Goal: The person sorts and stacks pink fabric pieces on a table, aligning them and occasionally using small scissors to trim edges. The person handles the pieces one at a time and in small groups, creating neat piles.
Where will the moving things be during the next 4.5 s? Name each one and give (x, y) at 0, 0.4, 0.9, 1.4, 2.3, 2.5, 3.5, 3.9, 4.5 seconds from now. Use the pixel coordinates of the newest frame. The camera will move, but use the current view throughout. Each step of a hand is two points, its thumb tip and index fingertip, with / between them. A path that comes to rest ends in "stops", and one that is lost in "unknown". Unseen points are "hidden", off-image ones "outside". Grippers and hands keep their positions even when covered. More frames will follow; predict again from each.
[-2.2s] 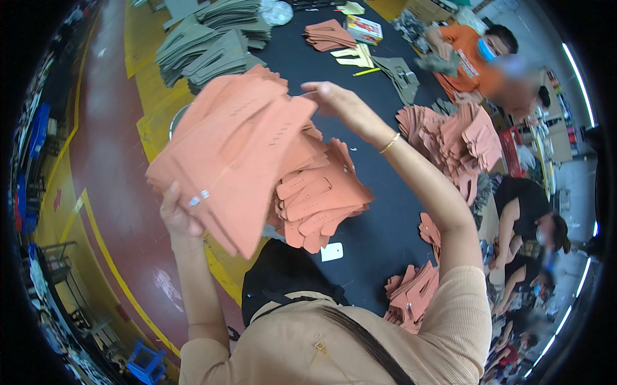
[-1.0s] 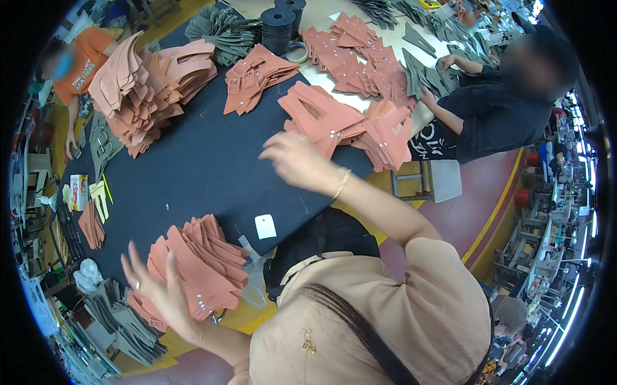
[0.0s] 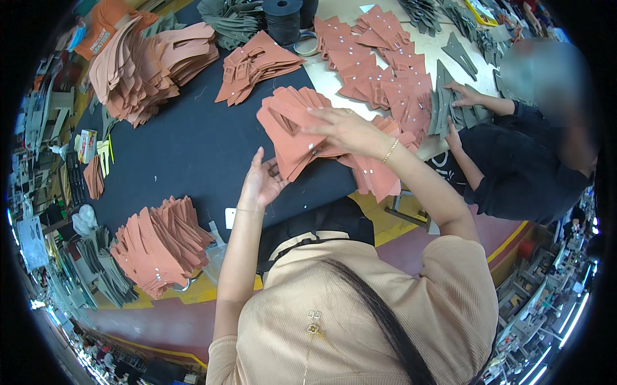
stack of pink slotted fabric pieces: (296, 130) (299, 129) (295, 121) (304, 110) (258, 142) (179, 143) (180, 128) stops
small pink piece with two buckles: hidden hidden hidden hidden hidden hidden (247, 125) (253, 141) (253, 141)
stack of pink buckled pieces: (255, 67) (255, 67) (255, 67) (255, 67) (255, 67) (255, 67) (255, 67) (261, 66) (246, 57)
left hand: (263, 147)/(286, 156) (280, 132)/(291, 137) (255, 117)/(288, 129) (277, 138)/(276, 135) (240, 144)/(247, 143) (146, 150)/(170, 145) (232, 121)/(216, 110) (268, 83)/(258, 61) (246, 65)/(252, 60)
right hand: (326, 137)/(305, 125) (328, 152)/(305, 121) (313, 138)/(292, 115) (320, 134)/(314, 100) (264, 146)/(276, 122) (186, 158)/(205, 123) (254, 131)/(264, 140) (278, 124)/(282, 119) (277, 102)/(274, 103)

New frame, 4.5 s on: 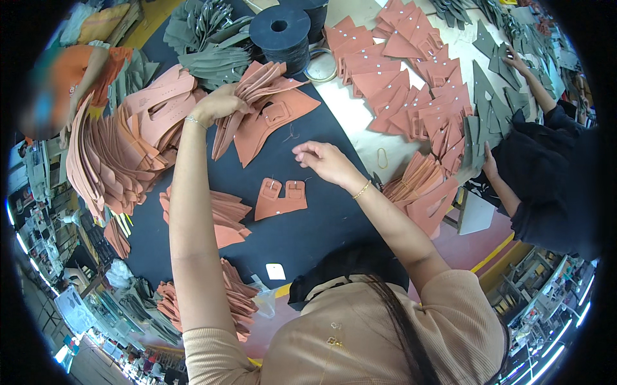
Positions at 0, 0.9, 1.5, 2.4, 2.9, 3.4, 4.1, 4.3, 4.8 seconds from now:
stack of pink buckled pieces: (246, 96) (173, 115) (185, 145) (234, 192) (239, 195) (248, 195) (205, 205) (205, 205) (236, 105)
pink buckled piece: (275, 117) (275, 117) (267, 112) (290, 154) (293, 169) (301, 180) hidden hidden hidden
left hand: (250, 111)/(254, 98) (177, 119)/(181, 105) (172, 144)/(189, 133) (250, 181)/(253, 167) (237, 187)/(252, 174) (265, 184)/(256, 168) (193, 196)/(211, 188) (189, 197)/(205, 189) (251, 114)/(225, 103)
right hand: (300, 156)/(296, 152) (288, 128)/(287, 122) (275, 131)/(274, 114) (287, 154)/(276, 141) (286, 168)/(275, 152) (291, 172)/(280, 152) (285, 128)/(275, 128) (282, 123)/(275, 121) (271, 109)/(276, 101)

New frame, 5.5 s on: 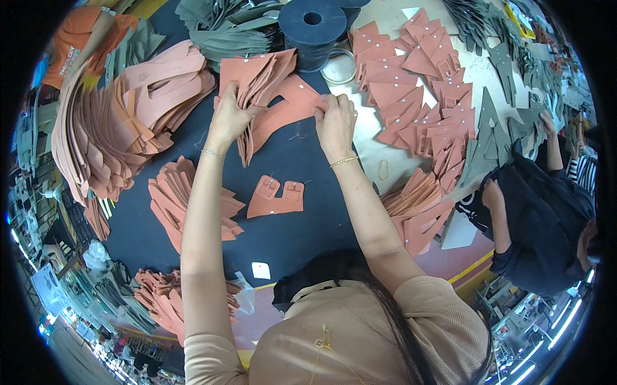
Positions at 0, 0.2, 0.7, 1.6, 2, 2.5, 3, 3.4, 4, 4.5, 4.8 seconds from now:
small pink piece with two buckles: (276, 199) (276, 199) (276, 199) (276, 199) (276, 199) (276, 199) (276, 199) (276, 199) (273, 202) (280, 219) (277, 215)
stack of pink buckled pieces: (251, 91) (253, 94) (256, 92) (228, 104) (196, 111) (256, 110) (253, 113) (256, 111) (250, 116) stops
pink piece with two straps: (287, 104) (288, 105) (291, 103) (277, 102) (272, 109) (315, 124) (331, 150) (302, 146) (352, 179) (354, 216) (353, 181)
pink buckled piece: hidden hidden hidden hidden hidden (304, 134) (299, 126) (319, 117) (335, 163) stops
left hand: (255, 107)/(240, 84) (261, 108)/(245, 86) (263, 110)/(252, 93) (230, 110)/(226, 94) (197, 122)/(187, 96) (254, 128)/(253, 109) (259, 133)/(250, 107) (258, 136)/(252, 105) (295, 189)/(281, 177) (291, 213)/(282, 196) (301, 229)/(293, 210)
right hand: (318, 111)/(323, 98) (318, 108)/(322, 97) (313, 103)/(319, 92) (304, 86)/(313, 72) (299, 109)/(313, 99) (321, 140)/(334, 142) (335, 154)/(336, 146) (309, 136)/(314, 128) (359, 168)/(362, 153) (347, 193)/(340, 184) (340, 192)/(335, 181)

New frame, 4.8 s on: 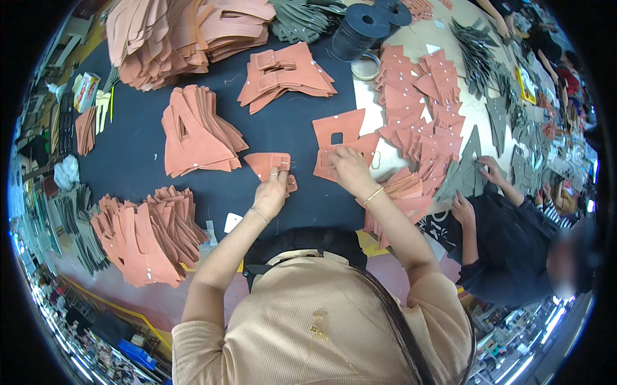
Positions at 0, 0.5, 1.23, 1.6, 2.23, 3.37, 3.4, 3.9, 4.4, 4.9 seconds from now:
small pink piece with two buckles: (272, 169) (268, 184) (284, 185) (282, 194) (285, 193) (290, 194) (289, 195) (296, 195) (294, 186) (294, 202)
pink piece with two straps: (349, 160) (345, 162) (321, 200) (322, 184) (321, 188) (330, 156) (330, 149) (326, 186) (317, 199) (315, 228)
left hand: (287, 195)/(285, 174) (283, 183)/(280, 168) (291, 207)/(294, 197) (290, 219)/(294, 209) (291, 221)/(293, 212) (309, 200)/(306, 178) (310, 199)/(306, 176) (316, 198)/(320, 186) (314, 192)/(315, 183) (281, 206)/(274, 189)
right hand: (335, 166)/(334, 155) (345, 171)/(340, 160) (310, 195)/(304, 187) (306, 205)/(298, 198) (309, 204)/(303, 198) (318, 191)/(324, 182) (319, 189)/(326, 182) (343, 166)/(343, 171) (321, 203)/(328, 192) (304, 231)/(311, 213)

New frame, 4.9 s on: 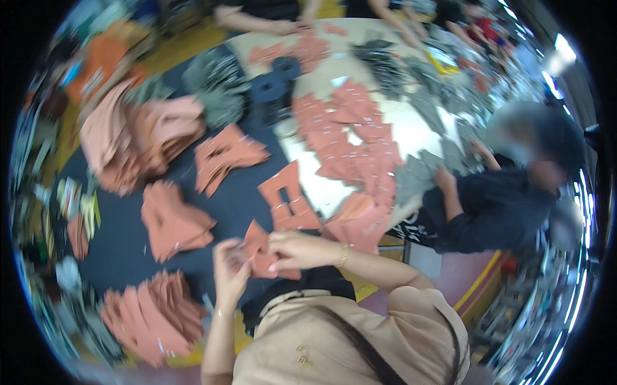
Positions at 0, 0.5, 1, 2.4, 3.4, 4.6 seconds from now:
small pink piece with two buckles: (258, 250) (249, 267) (229, 253) (242, 255) (258, 251) (248, 225)
pink piece with two straps: (282, 267) (296, 273) (282, 260) (273, 251) (285, 238) (291, 214)
left hand: (249, 257)/(240, 245) (249, 267)/(260, 261) (245, 268)/(257, 246) (275, 264)/(275, 253) (256, 244)/(248, 239) (247, 216)/(244, 200)
right hand: (273, 271)/(276, 256) (269, 274)/(269, 267) (268, 259)/(267, 243) (282, 242)/(284, 241) (262, 224)/(257, 216) (242, 202)/(245, 192)

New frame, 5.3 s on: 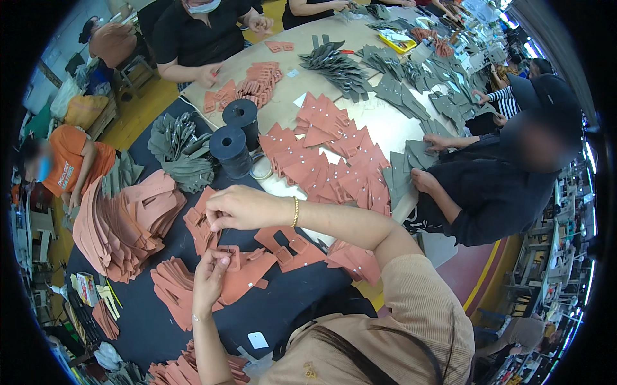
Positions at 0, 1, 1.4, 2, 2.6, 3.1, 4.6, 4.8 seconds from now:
small pink piece with two buckles: (234, 274) (222, 257) (215, 248) (209, 238) (202, 229) (206, 235) (224, 247) (224, 246)
pink piece with two straps: (260, 260) (244, 234) (236, 226) (227, 212) (213, 205) (216, 217) (235, 232) (236, 232)
red thread snips: hidden (194, 66) (194, 66) (194, 66) (211, 98) (211, 209) (214, 221) (215, 221)
left hand: (226, 257)/(226, 257) (215, 249)/(205, 240) (206, 244)/(196, 230) (201, 236)/(189, 220) (195, 227)/(183, 211) (204, 234)/(189, 216) (219, 245)/(202, 220) (219, 245)/(203, 221)
right hand: (216, 229)/(220, 222) (214, 98)/(219, 96) (224, 88)/(234, 78) (225, 96)/(226, 73) (202, 109)/(212, 102) (214, 214)/(224, 201) (225, 229)/(225, 210) (226, 230)/(226, 210)

